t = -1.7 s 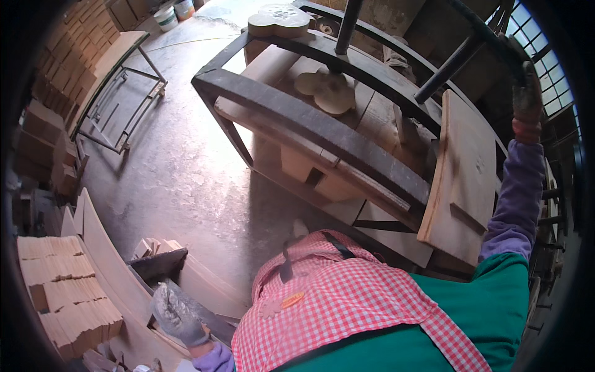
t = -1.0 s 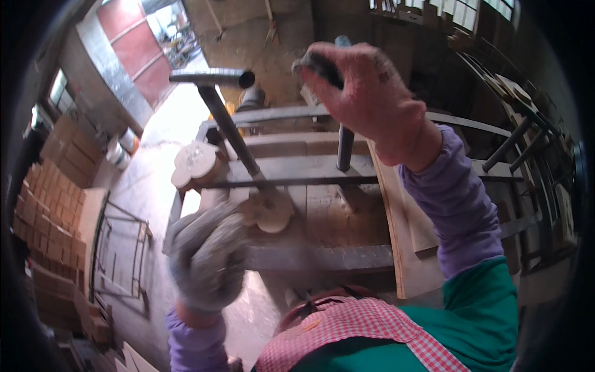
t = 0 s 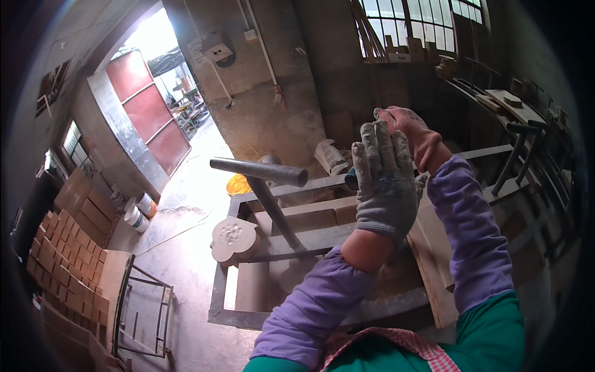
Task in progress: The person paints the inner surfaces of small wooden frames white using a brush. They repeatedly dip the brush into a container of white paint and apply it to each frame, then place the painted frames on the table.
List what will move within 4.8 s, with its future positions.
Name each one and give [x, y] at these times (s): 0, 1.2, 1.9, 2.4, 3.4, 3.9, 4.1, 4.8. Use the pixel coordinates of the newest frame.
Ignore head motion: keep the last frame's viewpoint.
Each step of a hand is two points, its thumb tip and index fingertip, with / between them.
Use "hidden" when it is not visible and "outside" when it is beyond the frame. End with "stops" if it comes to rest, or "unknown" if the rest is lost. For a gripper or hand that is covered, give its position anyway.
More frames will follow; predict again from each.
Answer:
blue T-handle press screw: [364, 163] [383, 146] stops
grey steel T-handle press screw: [258, 171] [255, 162] [263, 178] [226, 199] [252, 169] stops
left hand: [424, 180]/[397, 138] [295, 188]/[288, 169] [257, 130]/[255, 124] [187, 254]/[166, 239] outside outside [301, 356]/[300, 345] [307, 268]/[297, 259]
right hand: [377, 111]/[384, 122] [242, 140]/[238, 142] [248, 248]/[250, 208] [207, 212]/[212, 208] [263, 287]/[270, 286] [279, 292]/[291, 288] [274, 293]/[288, 290] [250, 299]/[268, 300]

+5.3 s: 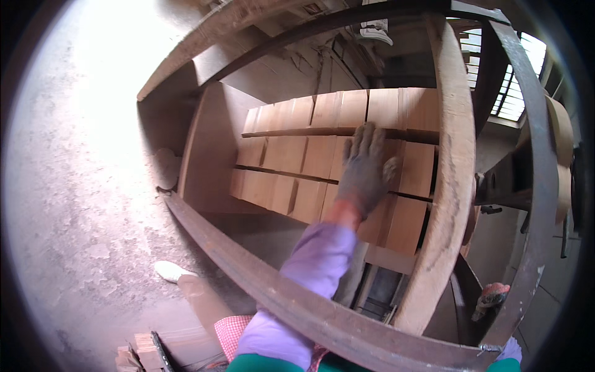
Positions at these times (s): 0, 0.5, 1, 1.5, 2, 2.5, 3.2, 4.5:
left hand: [388, 164]/[374, 134] [360, 339]/[357, 318] [462, 310]/[465, 297] [446, 270]/[454, 247] [440, 280]/[451, 253] [458, 273]/[459, 248] [484, 267]/[497, 235] [534, 263]/[517, 254]
right hand: [509, 284]/[493, 271] [506, 307]/[508, 279] [385, 281]/[375, 279] [327, 207]/[322, 206] [318, 208]/[314, 206] [338, 198]/[335, 192] [404, 218]/[401, 205] [402, 178]/[399, 166]

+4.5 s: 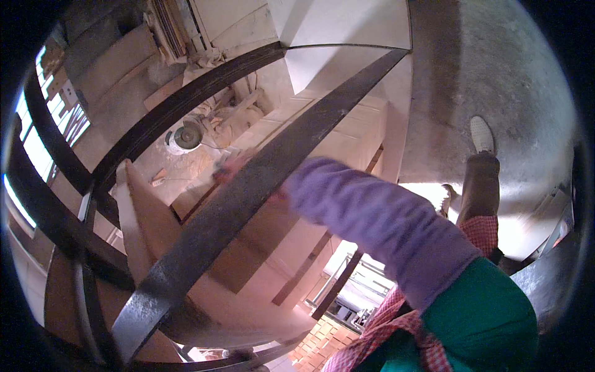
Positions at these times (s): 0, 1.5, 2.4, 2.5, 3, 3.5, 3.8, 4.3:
grey steel T-handle press screw: [185, 353] [185, 353] [185, 353] [185, 353] [185, 340] [185, 330] [184, 342] outside
left hand: [226, 358]/[231, 348] [212, 353]/[198, 336] [119, 325]/[112, 319] [132, 334]/[122, 326] [192, 358]/[188, 357] [187, 322]/[179, 316] [182, 324]/[176, 323] outside
right hand: [223, 184]/[218, 170] outside [165, 355]/[143, 351] [160, 361]/[141, 353] [172, 326]/[169, 318] [192, 349]/[174, 341] [188, 363]/[172, 358] [160, 340]/[155, 336]

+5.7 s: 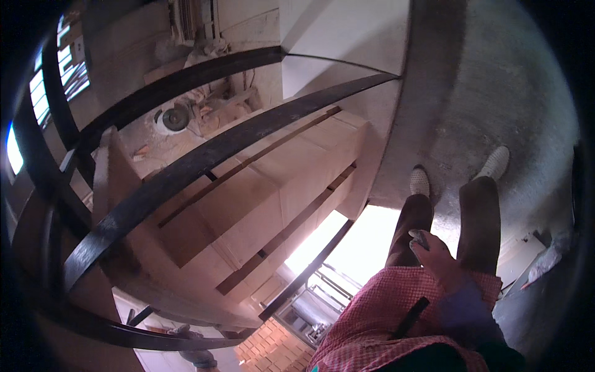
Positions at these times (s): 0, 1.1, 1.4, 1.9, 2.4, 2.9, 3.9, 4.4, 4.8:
left hand: [178, 334]/[185, 329] [180, 341]/[183, 329] [185, 340]/[180, 327] [184, 342]/[165, 330] [198, 355]/[172, 342] [187, 355]/[162, 349] [203, 317]/[185, 303] [353, 300]/[351, 272] [406, 367]/[433, 345]
right hand: [415, 246]/[416, 235] [409, 243]/[410, 234] [400, 259]/[402, 248] [375, 271]/[378, 263] [361, 282]/[361, 272] [363, 277]/[363, 269] [372, 272]/[374, 265] [370, 276]/[380, 256] outside/[450, 361]

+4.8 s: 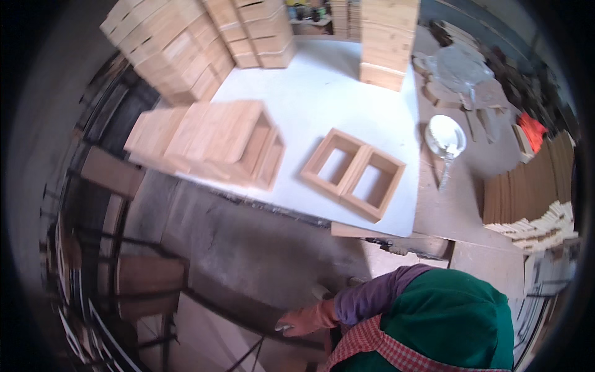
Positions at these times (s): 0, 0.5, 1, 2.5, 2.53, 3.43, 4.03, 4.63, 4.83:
small paint brush: [446, 171] [446, 171] [446, 174] [460, 139] [460, 139] [429, 159] [431, 163] [429, 196] [429, 197]
small rectangular wooden frame: [374, 183] [374, 183] [372, 185] [387, 170] stops
small rectangular wooden frame: [334, 163] [334, 163] [334, 161] [328, 144] stops
left hand: [268, 348]/[253, 342] [294, 233]/[290, 204] [359, 182]/[354, 147] [374, 172]/[374, 137] [374, 172]/[374, 137] [374, 172]/[374, 136] [375, 171]/[375, 135] [375, 163]/[376, 137] [369, 149]/[382, 138]
right hand: [287, 335]/[280, 325] [434, 189]/[450, 181] [450, 184]/[449, 179] [461, 138]/[462, 139] [462, 137]/[462, 139] [446, 162]/[438, 156] [441, 167]/[437, 160] [429, 204]/[427, 196] [428, 212]/[428, 202]

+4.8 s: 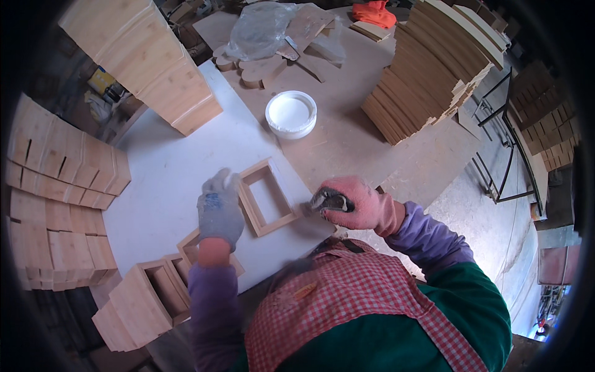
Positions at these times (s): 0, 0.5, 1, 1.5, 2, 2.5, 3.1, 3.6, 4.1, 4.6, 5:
small paint brush: [317, 204] [315, 163] [309, 176] [309, 169] [319, 200] [308, 103] [310, 102] [304, 126] [299, 165] [299, 162] [302, 172]
small rectangular wooden frame: [267, 196] [264, 202] [264, 203] [264, 203] [264, 204] [254, 211] [262, 205] [267, 195] stops
left hand: [238, 200]/[239, 178] [286, 225]/[284, 209] [285, 223]/[283, 209] [286, 223]/[282, 208] [285, 223]/[282, 210] [279, 216]/[266, 211] [274, 239]/[271, 223] [282, 227]/[279, 214] stops
right hand: [328, 214]/[320, 206] [340, 157]/[328, 154] [328, 166]/[320, 164] [317, 173]/[310, 166] [329, 198]/[320, 190] [309, 105]/[308, 98] [309, 101]/[311, 99] [315, 107]/[311, 113] [307, 145]/[298, 147] [309, 161]/[303, 154] [311, 182]/[308, 174]

